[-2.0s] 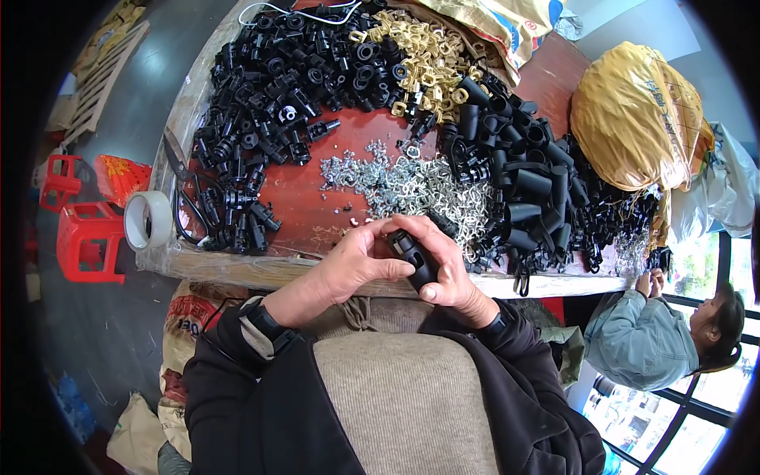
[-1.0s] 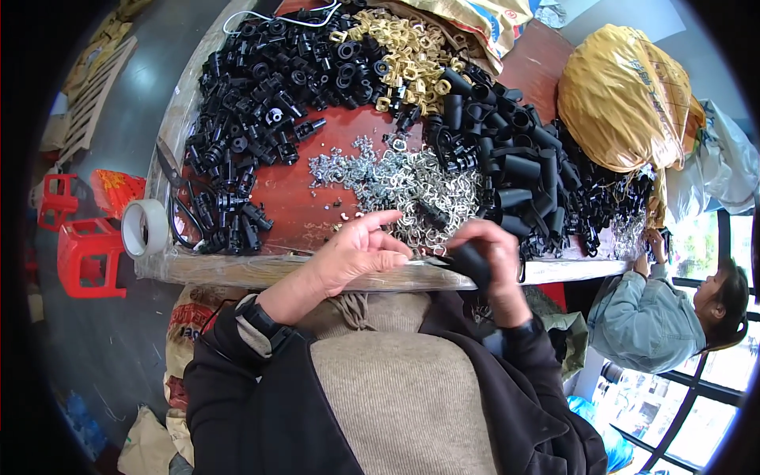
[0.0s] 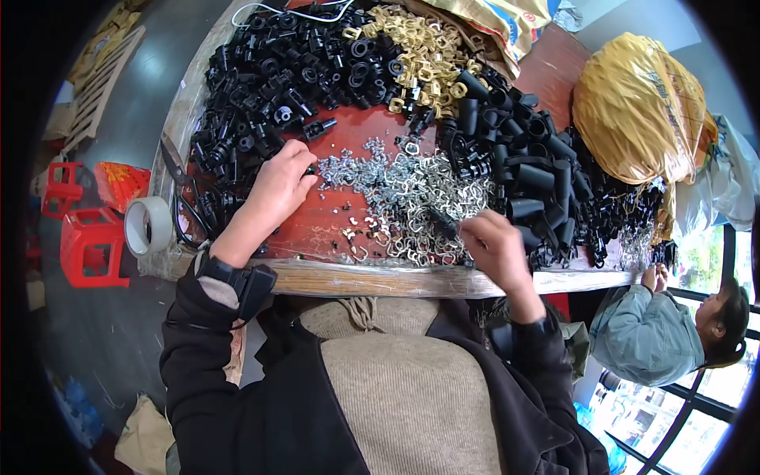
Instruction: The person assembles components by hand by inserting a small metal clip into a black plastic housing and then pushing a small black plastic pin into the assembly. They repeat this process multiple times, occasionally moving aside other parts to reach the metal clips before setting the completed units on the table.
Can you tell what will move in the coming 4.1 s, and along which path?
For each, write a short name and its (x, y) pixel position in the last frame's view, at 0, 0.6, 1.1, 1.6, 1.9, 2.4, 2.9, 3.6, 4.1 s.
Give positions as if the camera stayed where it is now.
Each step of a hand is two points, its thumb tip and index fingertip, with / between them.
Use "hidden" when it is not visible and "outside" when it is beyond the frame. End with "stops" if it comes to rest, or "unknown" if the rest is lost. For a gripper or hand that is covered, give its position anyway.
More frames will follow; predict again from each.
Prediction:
black plastic housing: (306, 170) (340, 222) (366, 221) (385, 223) (384, 228) (389, 232) (394, 242) (394, 240) (385, 219)
small metal clip: hidden hidden (377, 237) (384, 242) (388, 244) (395, 248) hidden hidden (403, 242)
left hand: (309, 178)/(311, 160) (340, 237)/(337, 231) (366, 236)/(371, 213) (372, 226)/(388, 217) (378, 238)/(393, 231) (375, 235)/(389, 233) (379, 246)/(393, 244) (379, 245)/(393, 239) (372, 225)/(388, 218)
right hand: (470, 234)/(469, 226) (374, 213)/(381, 213) (383, 235)/(385, 227) (391, 238)/(391, 231) (390, 250)/(393, 244) (402, 254)/(399, 240) (405, 281)/(393, 259) (402, 282)/(394, 248) (407, 260)/(407, 237)

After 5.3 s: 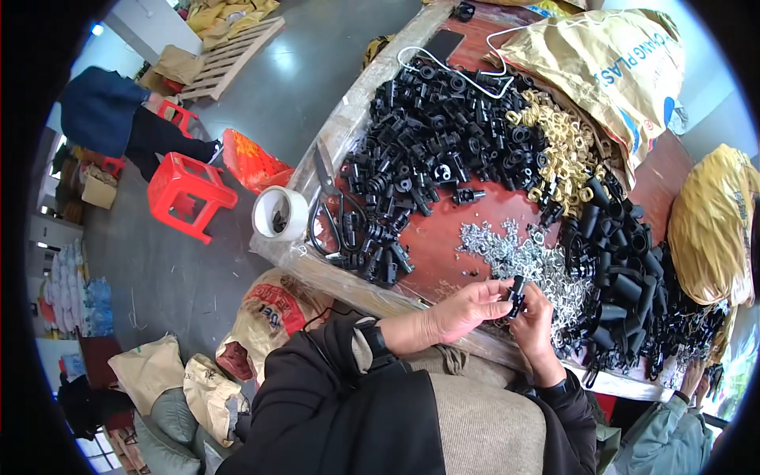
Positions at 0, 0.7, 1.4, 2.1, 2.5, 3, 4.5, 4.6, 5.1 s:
black plastic housing: (515, 297) (510, 293) (490, 289) (485, 299) (502, 292) (499, 297) (504, 293) (506, 294) (518, 305)
left hand: (506, 305)/(522, 287) (495, 288)/(508, 290) (494, 296)/(504, 289) (500, 311)/(502, 304) (496, 287)/(508, 285) (489, 293)/(500, 292) (500, 290)/(503, 289) (502, 289)/(504, 289) (508, 302)/(515, 300)
right hand: (510, 301)/(510, 293) (515, 309)/(519, 308) (525, 310)/(524, 310) (509, 308)/(503, 310) (506, 309)/(512, 307) (502, 313)/(507, 306) (560, 301)/(567, 296) (563, 295)/(570, 293) (527, 312)/(522, 311)

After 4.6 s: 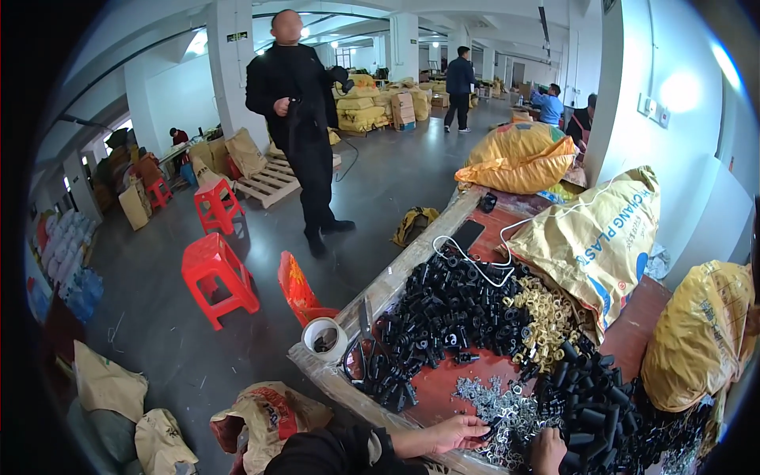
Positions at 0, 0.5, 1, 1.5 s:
right hand: (539, 435)/(545, 433) (504, 442)/(500, 442) (498, 445)/(492, 444) (494, 445)/(491, 444)

